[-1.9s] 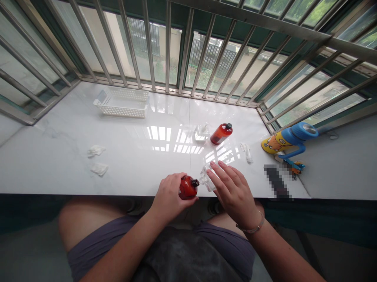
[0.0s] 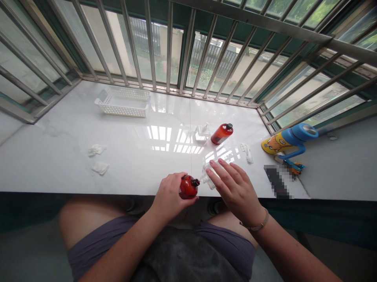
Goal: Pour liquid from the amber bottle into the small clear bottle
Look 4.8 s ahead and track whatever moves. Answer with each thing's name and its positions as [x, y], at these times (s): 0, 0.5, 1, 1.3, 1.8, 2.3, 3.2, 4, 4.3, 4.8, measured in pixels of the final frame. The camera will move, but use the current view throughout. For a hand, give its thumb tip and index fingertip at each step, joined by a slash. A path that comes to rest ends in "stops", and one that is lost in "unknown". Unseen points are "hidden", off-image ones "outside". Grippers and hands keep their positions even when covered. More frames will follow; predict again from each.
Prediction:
small clear square bottle: [209, 176] [208, 176] [209, 176] [208, 176] [207, 174] [206, 172] [205, 170] stops

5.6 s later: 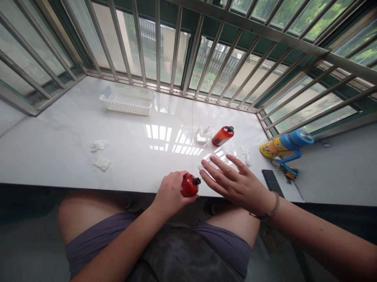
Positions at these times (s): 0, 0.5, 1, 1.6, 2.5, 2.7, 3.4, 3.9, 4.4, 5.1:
amber bottle: [188, 186] [188, 185] [189, 185] [188, 186] [168, 141] [167, 140] [167, 144] stops
small clear square bottle: hidden hidden hidden [206, 176] [229, 156] [221, 154] [218, 156] stops
crumpled white tissue: [98, 146] [98, 146] [98, 146] [98, 146] [98, 146] [98, 146] [98, 146] [99, 146] [147, 176] [173, 188]
left hand: [195, 196]/[189, 175] [196, 196]/[189, 175] [196, 196]/[189, 176] [195, 196]/[189, 175] [179, 146]/[168, 133] [179, 144]/[168, 132] [127, 157]/[124, 152] [96, 145]/[95, 146] [149, 173]/[146, 175] [167, 188]/[172, 185]
right hand: [214, 181]/[201, 177] [214, 181]/[200, 178] [214, 181]/[198, 178] [214, 180]/[200, 170] [223, 159]/[235, 150] [218, 157]/[227, 147] [243, 173]/[244, 168] [240, 175]/[242, 173] stops

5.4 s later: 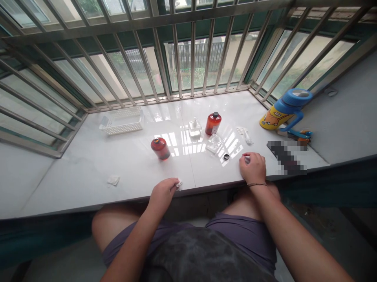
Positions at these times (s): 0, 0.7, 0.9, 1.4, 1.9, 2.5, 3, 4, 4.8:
crumpled white tissue: [178, 184] [167, 186] [171, 188] [184, 186] [191, 181] [193, 169] [187, 160] [212, 165] [182, 169]
left hand: [175, 186]/[180, 183] [166, 185]/[168, 183] [169, 189]/[171, 187] [183, 187]/[188, 184] [188, 180]/[193, 181] [190, 169]/[194, 169] [184, 161]/[188, 160] [209, 166]/[214, 166] [181, 170]/[182, 168]

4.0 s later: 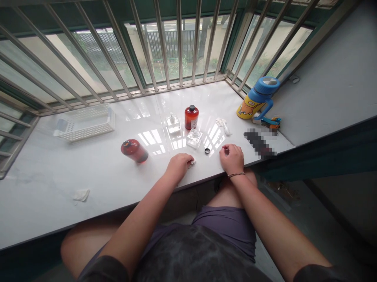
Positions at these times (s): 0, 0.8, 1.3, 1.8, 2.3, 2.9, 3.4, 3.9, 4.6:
crumpled white tissue: [193, 162] [160, 172] [177, 168] [179, 189] [200, 199] [186, 152] [179, 188] [123, 181] [88, 178]
left hand: [190, 163]/[195, 163] [160, 172]/[161, 170] [175, 170]/[179, 168] [173, 191]/[177, 188] [192, 196]/[198, 195] [182, 155]/[187, 154] [182, 191]/[178, 186] [119, 182]/[118, 181] [140, 151]/[124, 140]

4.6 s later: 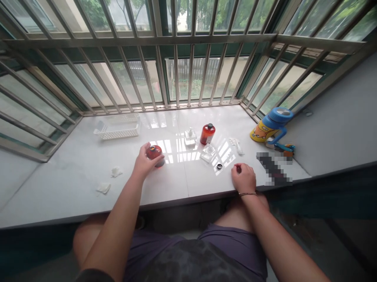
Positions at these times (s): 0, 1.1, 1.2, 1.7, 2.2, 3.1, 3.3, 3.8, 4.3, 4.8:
amber bottle: [155, 155] [176, 174] stops
small clear square bottle: [208, 154] [208, 154] [208, 154] [208, 154] [208, 154] [205, 180] stops
white pump dispenser top: [239, 148] [237, 147] [238, 147] [226, 148] [218, 146] [207, 173] stops
left hand: [162, 156]/[150, 144] [185, 178]/[175, 166] [185, 178]/[175, 166] [185, 178]/[175, 166] [185, 178]/[175, 166] [187, 179]/[173, 164] [186, 182]/[167, 163] [207, 201]/[211, 182] stops
right hand: [235, 168]/[235, 167] [236, 151]/[238, 149] [236, 150]/[238, 148] [224, 151]/[226, 146] [216, 147]/[215, 142] [208, 178]/[204, 166] [208, 177]/[206, 163] [208, 177]/[208, 162] [213, 177]/[217, 163] [219, 175]/[220, 164]

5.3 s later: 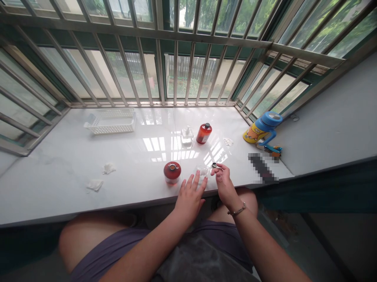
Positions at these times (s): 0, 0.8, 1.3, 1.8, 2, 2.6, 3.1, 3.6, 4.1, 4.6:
small clear square bottle: [201, 177] [201, 177] [201, 177] [207, 166] [217, 152] [219, 146] stops
white pump dispenser top: [205, 171] [204, 171] [204, 170] [211, 159] [221, 143] [222, 139] stops
black bottle cap: [214, 165] [214, 165] [214, 165] [214, 165] [214, 165] [214, 165] [211, 165] [180, 168] [174, 168] [174, 170]
left hand: [201, 198]/[207, 179] [201, 199]/[206, 179] [203, 200]/[206, 180] [209, 213]/[209, 191] [193, 213]/[197, 204] [175, 183]/[165, 166] [184, 175]/[177, 162] [182, 178]/[178, 164] stops
right hand: [218, 174]/[216, 165] [208, 176]/[213, 169] [204, 172]/[211, 172] [212, 160]/[219, 160] [221, 142]/[229, 141] [212, 164]/[218, 160] [209, 168]/[212, 163] [186, 169]/[177, 163] [177, 173]/[170, 158] [177, 176]/[178, 158]

